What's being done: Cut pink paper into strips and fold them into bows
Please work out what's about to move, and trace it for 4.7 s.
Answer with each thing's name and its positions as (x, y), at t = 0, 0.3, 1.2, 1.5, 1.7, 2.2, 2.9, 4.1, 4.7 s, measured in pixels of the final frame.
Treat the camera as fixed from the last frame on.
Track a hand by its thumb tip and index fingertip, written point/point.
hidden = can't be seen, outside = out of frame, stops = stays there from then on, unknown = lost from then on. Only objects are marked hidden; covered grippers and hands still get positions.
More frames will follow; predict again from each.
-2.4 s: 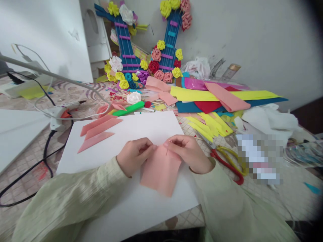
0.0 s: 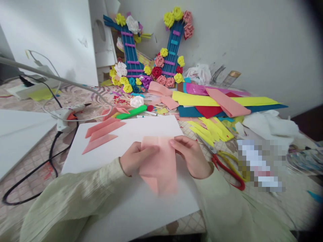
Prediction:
pink paper sheet: (160, 165) (159, 166) (156, 167) (157, 175) (158, 173) (157, 173) (155, 172) (152, 167) (150, 160)
left hand: (159, 147)/(158, 156) (161, 150)/(159, 156) (161, 150)/(166, 156) (163, 157)/(166, 163) (162, 158)/(160, 164) (163, 160)/(159, 165) (162, 158)/(158, 164) (158, 153)/(154, 158) (156, 148)/(150, 154)
right hand: (171, 142)/(171, 145) (170, 143)/(171, 143) (166, 154)/(161, 153) (162, 151)/(162, 153) (164, 148)/(162, 152) (165, 148)/(163, 152) (164, 149)/(163, 155) (163, 153)/(161, 156) (165, 153)/(163, 150)

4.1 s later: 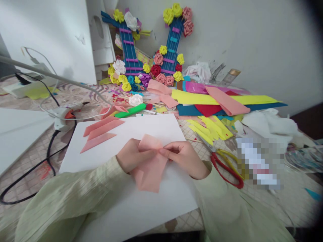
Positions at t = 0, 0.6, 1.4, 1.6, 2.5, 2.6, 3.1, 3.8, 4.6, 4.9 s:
pink paper sheet: (151, 165) (149, 159) (157, 169) (158, 170) (158, 172) stops
left hand: (156, 151)/(152, 157) (155, 147)/(149, 153) (159, 148)/(154, 144) (161, 150)/(160, 148) (162, 152)/(158, 147) (162, 153)/(158, 148) (161, 152)/(157, 148) (160, 154)/(157, 147) (160, 156)/(158, 149) (161, 156)/(159, 150)

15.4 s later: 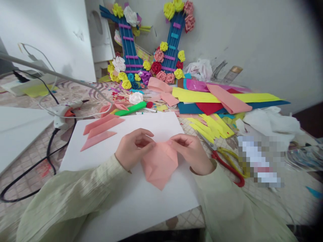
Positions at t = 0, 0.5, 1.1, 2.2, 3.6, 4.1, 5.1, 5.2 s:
pink paper sheet: (159, 164) (156, 173) (161, 163) (151, 154) (154, 145) (156, 145) stops
left hand: (155, 145)/(153, 138) (161, 148)/(162, 149) (153, 141)/(154, 144) (153, 143)/(154, 137) (157, 160)/(163, 148) (158, 160)/(166, 147) (161, 167)/(167, 152) (160, 168)/(167, 153)
right hand: (169, 143)/(168, 145) (163, 148)/(161, 150) (169, 141)/(170, 144) (168, 141)/(167, 144) (166, 140)/(163, 138) (165, 141)/(162, 138) (167, 136)/(167, 138) (167, 136)/(167, 138)

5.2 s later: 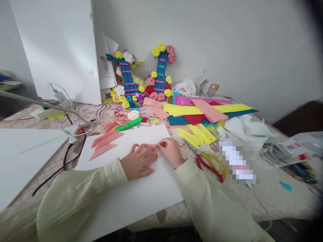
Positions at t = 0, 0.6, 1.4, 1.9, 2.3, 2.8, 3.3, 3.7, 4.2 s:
left hand: (152, 171)/(158, 158) (153, 171)/(157, 160) (133, 171)/(142, 168) (137, 165)/(142, 162) (141, 158)/(144, 155) (139, 160)/(143, 159) stops
right hand: (159, 145)/(159, 146) (160, 145)/(159, 146) (162, 154)/(152, 154) (157, 156)/(153, 157) stops

